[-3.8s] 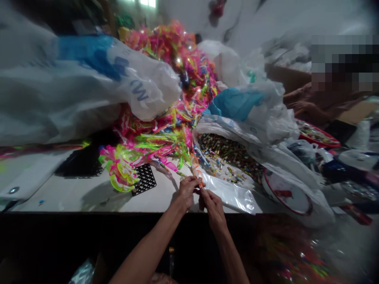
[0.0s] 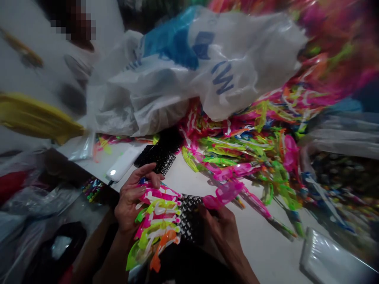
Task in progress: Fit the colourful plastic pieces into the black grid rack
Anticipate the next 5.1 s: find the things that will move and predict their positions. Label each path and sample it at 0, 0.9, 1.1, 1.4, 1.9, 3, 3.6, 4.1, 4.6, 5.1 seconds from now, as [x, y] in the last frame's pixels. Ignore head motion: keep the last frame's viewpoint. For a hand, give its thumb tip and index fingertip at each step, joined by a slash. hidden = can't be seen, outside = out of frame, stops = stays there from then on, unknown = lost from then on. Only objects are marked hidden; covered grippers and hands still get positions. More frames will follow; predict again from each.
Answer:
black grid rack: [187, 219] [188, 222] [186, 220] [185, 223] [188, 236] [193, 238] stops
orange plastic piece: [164, 246] [166, 238] [165, 247] [164, 247] hidden hidden hidden hidden hidden hidden
pink plastic piece: [224, 195] [229, 206] [218, 218] [212, 226] [171, 234] hidden hidden hidden hidden hidden
blue and white plastic piece: hidden hidden [223, 196] [223, 196] [223, 196] [245, 253] [243, 264] stops
pink and white plastic piece: hidden hidden hidden hidden hidden hidden hidden hidden [212, 203] [232, 180]
left hand: [147, 186]/[154, 166] [162, 191]/[172, 182] [161, 197]/[172, 188] [160, 197]/[169, 190] [144, 225]/[165, 187] [175, 233]/[181, 224] [171, 228]/[185, 224] [169, 226]/[183, 223] stops
right hand: [204, 207]/[204, 213] [198, 218]/[195, 214] [192, 232]/[188, 227] [195, 235]/[187, 219] [188, 236]/[184, 204] [265, 275]/[266, 279] [257, 176]/[249, 169] [252, 171]/[243, 165] [242, 199]/[237, 197] [237, 208]/[242, 212]

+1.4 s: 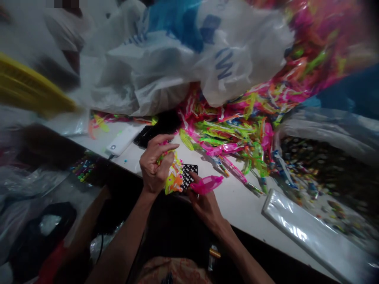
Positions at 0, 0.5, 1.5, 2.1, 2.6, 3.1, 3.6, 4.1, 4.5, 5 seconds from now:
black grid rack: [187, 178] [195, 181] [201, 178] stops
pink plastic piece: [205, 185] [178, 183] hidden hidden hidden hidden hidden hidden hidden hidden
blue and white plastic piece: [216, 163] [216, 163] [231, 191] [232, 183] stops
pink and white plastic piece: hidden hidden hidden hidden hidden [205, 173] [223, 153] [221, 159] [211, 162] [185, 184]
left hand: [173, 152]/[181, 147] [168, 160]/[180, 140] [183, 178]/[187, 173] [181, 173]/[192, 169] [179, 172]/[191, 169] [181, 171]/[191, 170] [180, 170]/[191, 169] [179, 172]/[190, 169] [181, 172]/[191, 170] [187, 171]/[199, 164]
right hand: [192, 192]/[185, 182] [187, 192]/[184, 170] [240, 214]/[240, 217] [242, 150]/[237, 146] [239, 146]/[232, 142] [229, 168]/[225, 168] [225, 172]/[228, 176] [229, 176]/[229, 179] [194, 180]/[192, 181] [192, 182]/[190, 184]

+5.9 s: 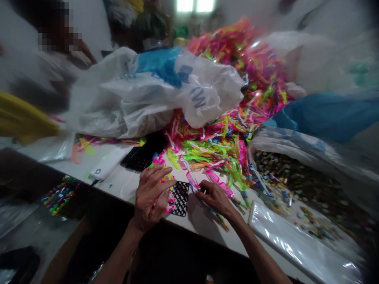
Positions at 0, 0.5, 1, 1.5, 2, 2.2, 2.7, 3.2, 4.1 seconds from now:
blue and white plastic piece: [212, 211] [212, 211] [209, 198] hidden hidden hidden hidden hidden hidden
pink and white plastic piece: [189, 173] [185, 159] [176, 168] hidden hidden hidden hidden hidden hidden
pink plastic piece with metallic tip: [221, 185] [221, 185] [221, 185] [221, 185] [221, 185] [221, 185] [201, 175] [189, 168] hidden
left hand: [166, 191]/[177, 183] [166, 191]/[177, 182] [167, 189]/[178, 181] [167, 189]/[177, 182] [173, 191]/[183, 178] [170, 193]/[178, 179] [170, 190]/[179, 173] [168, 190]/[178, 172] [172, 187]/[181, 171]
right hand: [201, 193]/[201, 194] [181, 180]/[182, 182] [210, 208]/[212, 203] unknown

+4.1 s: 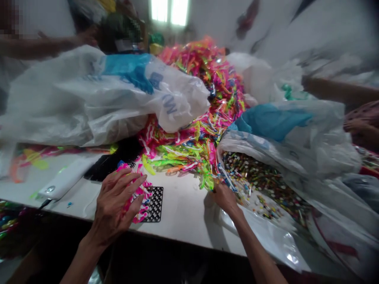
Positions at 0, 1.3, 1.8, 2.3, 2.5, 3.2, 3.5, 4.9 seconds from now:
green plastic piece: [207, 178] [157, 184] [144, 190] hidden hidden hidden hidden hidden
pink plastic piece with blue tip: hidden hidden hidden hidden hidden [215, 172] [192, 177] [164, 183]
left hand: [140, 195]/[148, 178] [137, 198]/[147, 179] [136, 196]/[146, 175] [134, 197]/[145, 178] [129, 198]/[141, 178] [135, 190]/[142, 168] [137, 189]/[143, 170] [135, 186]/[142, 169]
right hand: [216, 192]/[216, 192] [156, 192]/[154, 193] [151, 192]/[149, 194] [164, 186]/[162, 182] [211, 174]/[208, 175] [217, 191]/[217, 192] [195, 201]/[196, 199] [154, 210]/[152, 205]

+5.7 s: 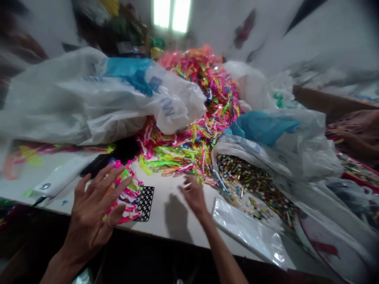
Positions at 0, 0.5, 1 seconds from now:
pink and white plastic piece: [185, 168] [176, 171] [151, 179]
right hand: [179, 189]/[181, 181] [189, 185]/[187, 184] [153, 201]/[153, 201]

